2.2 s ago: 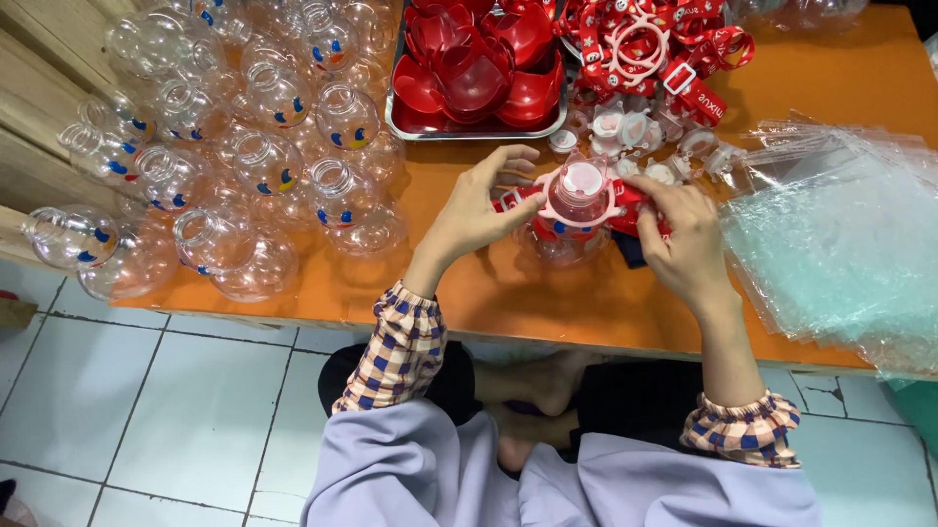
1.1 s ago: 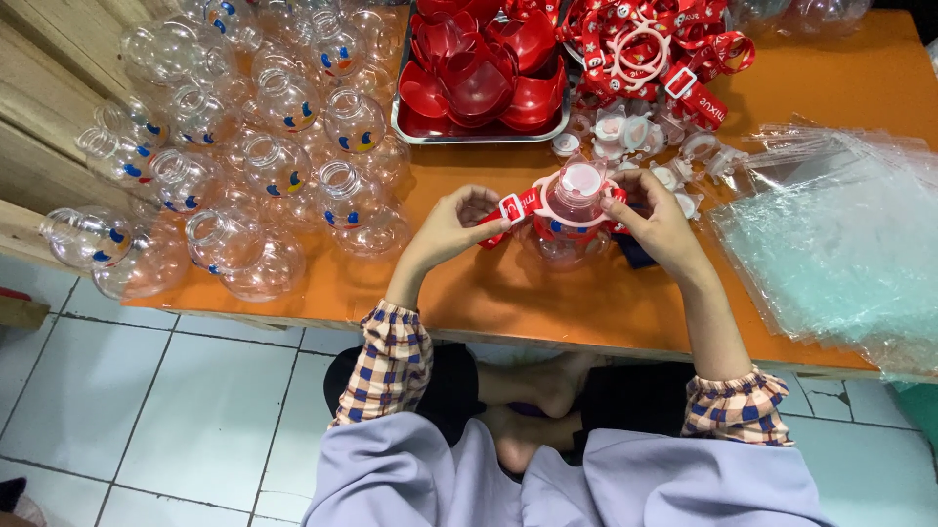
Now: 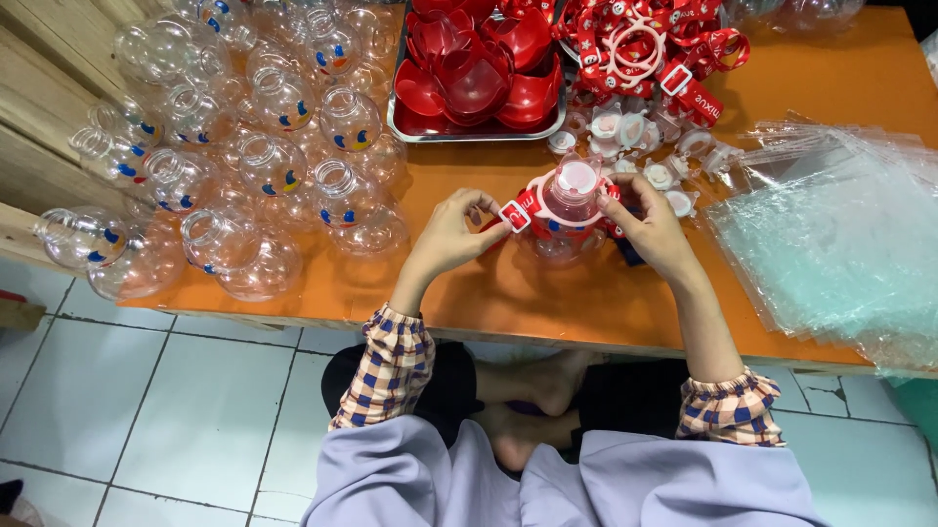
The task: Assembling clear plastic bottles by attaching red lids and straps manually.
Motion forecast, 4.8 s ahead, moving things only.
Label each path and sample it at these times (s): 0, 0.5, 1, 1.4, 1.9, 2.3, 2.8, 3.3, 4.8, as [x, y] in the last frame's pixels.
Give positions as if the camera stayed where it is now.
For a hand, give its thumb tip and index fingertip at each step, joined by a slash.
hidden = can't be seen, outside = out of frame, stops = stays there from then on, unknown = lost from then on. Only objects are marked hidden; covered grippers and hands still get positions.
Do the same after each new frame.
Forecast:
left hand: [507, 229]/[499, 215] [496, 223]/[503, 214] [500, 209]/[507, 213] [509, 204]/[517, 203] [506, 191]/[500, 158] [550, 177]/[542, 178] [549, 179]/[541, 188] [544, 180]/[543, 193] [538, 211]/[535, 224]
right hand: [597, 197]/[601, 179] [597, 198]/[602, 181] [596, 200]/[601, 182] [596, 201]/[602, 184] [590, 206]/[593, 185] [602, 181]/[598, 176] [595, 164]/[594, 173] [591, 161]/[598, 190] [589, 208]/[585, 200]

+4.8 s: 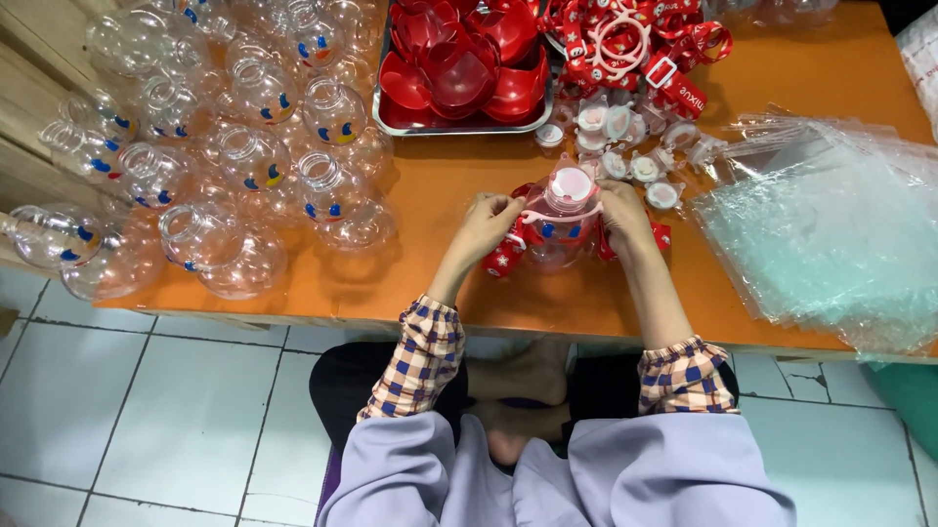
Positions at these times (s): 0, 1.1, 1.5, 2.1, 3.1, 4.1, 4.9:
red strap with pink ring: [569, 220] [567, 215] [566, 222] [579, 239] [567, 241] [574, 248] [570, 249]
left hand: [525, 203]/[522, 216] [562, 241]/[529, 203] [561, 242]/[527, 219] [548, 227]/[513, 231] [532, 237]/[516, 201] [533, 247]/[520, 224] [513, 240]/[511, 248]
right hand: [576, 199]/[571, 192] [586, 224]/[589, 195] [588, 226]/[589, 215] [576, 263]/[574, 250] [590, 235]/[615, 223] [539, 260]/[583, 180] [536, 261]/[576, 186]

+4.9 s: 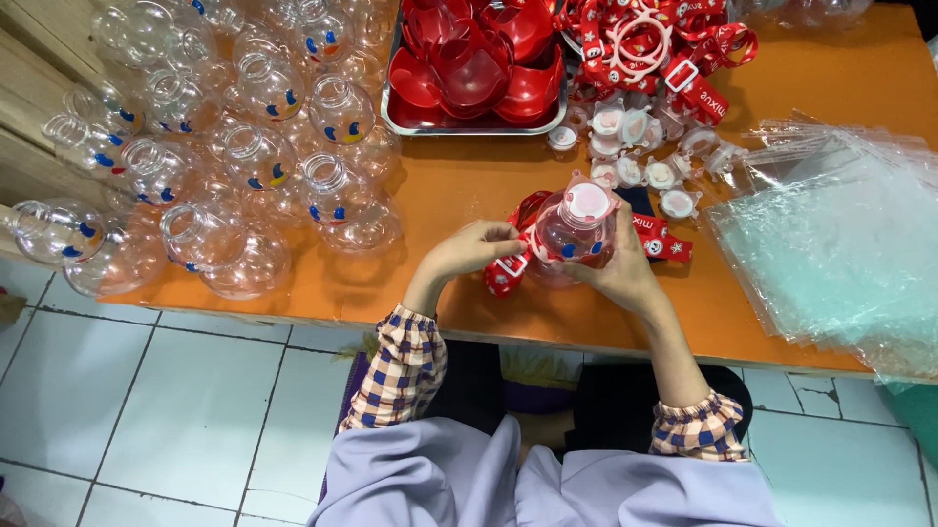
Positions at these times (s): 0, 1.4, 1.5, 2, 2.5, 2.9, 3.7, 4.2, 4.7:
left hand: [521, 248]/[518, 255] [588, 269]/[551, 197] [588, 269]/[553, 196] [587, 273]/[555, 197] [576, 277]/[554, 197] [522, 261]/[530, 210] [529, 256]/[519, 260] [531, 278]/[522, 214] [565, 282]/[552, 208]
right hand: [545, 272]/[589, 195] [605, 221]/[597, 239] [614, 226]/[605, 233] [601, 218]/[603, 235] [566, 271]/[575, 205] [559, 276]/[583, 196] [542, 271]/[590, 195] [538, 275]/[581, 192] [615, 251]/[595, 223]

